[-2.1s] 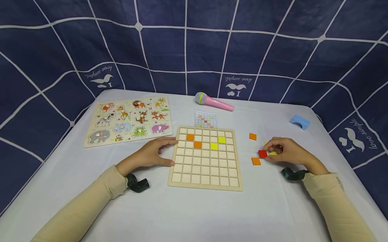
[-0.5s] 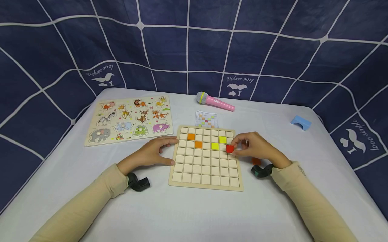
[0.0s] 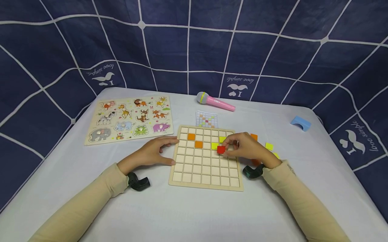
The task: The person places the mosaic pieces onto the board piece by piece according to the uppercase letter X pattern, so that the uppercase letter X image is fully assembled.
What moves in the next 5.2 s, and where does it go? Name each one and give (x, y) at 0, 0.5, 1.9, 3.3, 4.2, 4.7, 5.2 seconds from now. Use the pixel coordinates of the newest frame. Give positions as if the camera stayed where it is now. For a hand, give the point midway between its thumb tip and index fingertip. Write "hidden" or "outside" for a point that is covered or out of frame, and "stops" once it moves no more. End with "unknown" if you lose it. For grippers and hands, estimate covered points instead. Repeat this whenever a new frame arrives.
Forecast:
red square mosaic tile: (221, 150) (215, 151) (207, 152) stops
right hand: (223, 153) (216, 153) (208, 156) (252, 140) (270, 145) (270, 147) (265, 147)

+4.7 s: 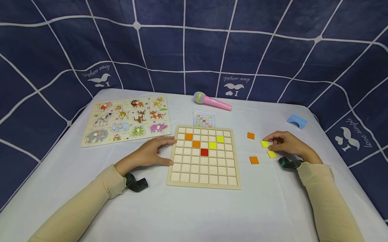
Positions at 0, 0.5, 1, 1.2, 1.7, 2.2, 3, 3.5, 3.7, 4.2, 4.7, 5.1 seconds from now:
yellow square mosaic tile: (265, 144) (261, 143) (250, 144) (246, 144) (234, 147) (223, 150) (206, 154) (199, 157) (197, 159) stops
right hand: (267, 146) (262, 146) (252, 146) (248, 147) (236, 150) (223, 154) (206, 157) (199, 160) (196, 162) (194, 162) (196, 162) (205, 160)

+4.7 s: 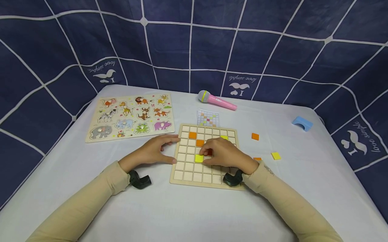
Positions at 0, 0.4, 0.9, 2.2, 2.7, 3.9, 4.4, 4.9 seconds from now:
right hand: (200, 161) (209, 160) (226, 154) (265, 146) (268, 148) (259, 140) stops

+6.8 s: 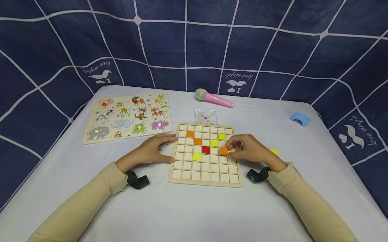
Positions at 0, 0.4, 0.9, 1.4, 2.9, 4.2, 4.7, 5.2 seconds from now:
orange square mosaic tile: (224, 151) (218, 157) (217, 158) stops
yellow square mosaic tile: (275, 151) (275, 151) (275, 151) (275, 151) (275, 151) (274, 153) (273, 152) (266, 151)
right hand: (227, 154) (221, 160) (220, 161) (218, 162) (257, 144) (279, 154) (277, 155) (269, 154)

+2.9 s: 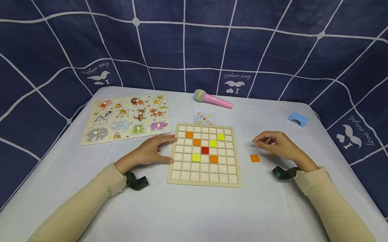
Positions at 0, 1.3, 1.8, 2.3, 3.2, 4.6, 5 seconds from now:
yellow square mosaic tile: (272, 154) (273, 153) (272, 152) (264, 151) (243, 149) (215, 154) (209, 156)
right hand: (255, 145) (278, 154) (276, 155) (267, 154) (246, 153) (218, 157) (210, 160)

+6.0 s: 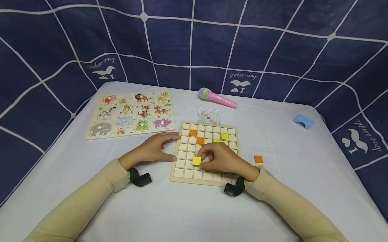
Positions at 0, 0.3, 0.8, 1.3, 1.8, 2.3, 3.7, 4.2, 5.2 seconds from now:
orange square mosaic tile: (258, 159) (258, 159) (258, 159) (258, 159) (258, 159) hidden (259, 159) (258, 159) (248, 158)
right hand: (197, 164) (194, 167) (192, 168) (191, 168) (208, 163) (228, 155) (261, 161) (260, 162) (250, 163)

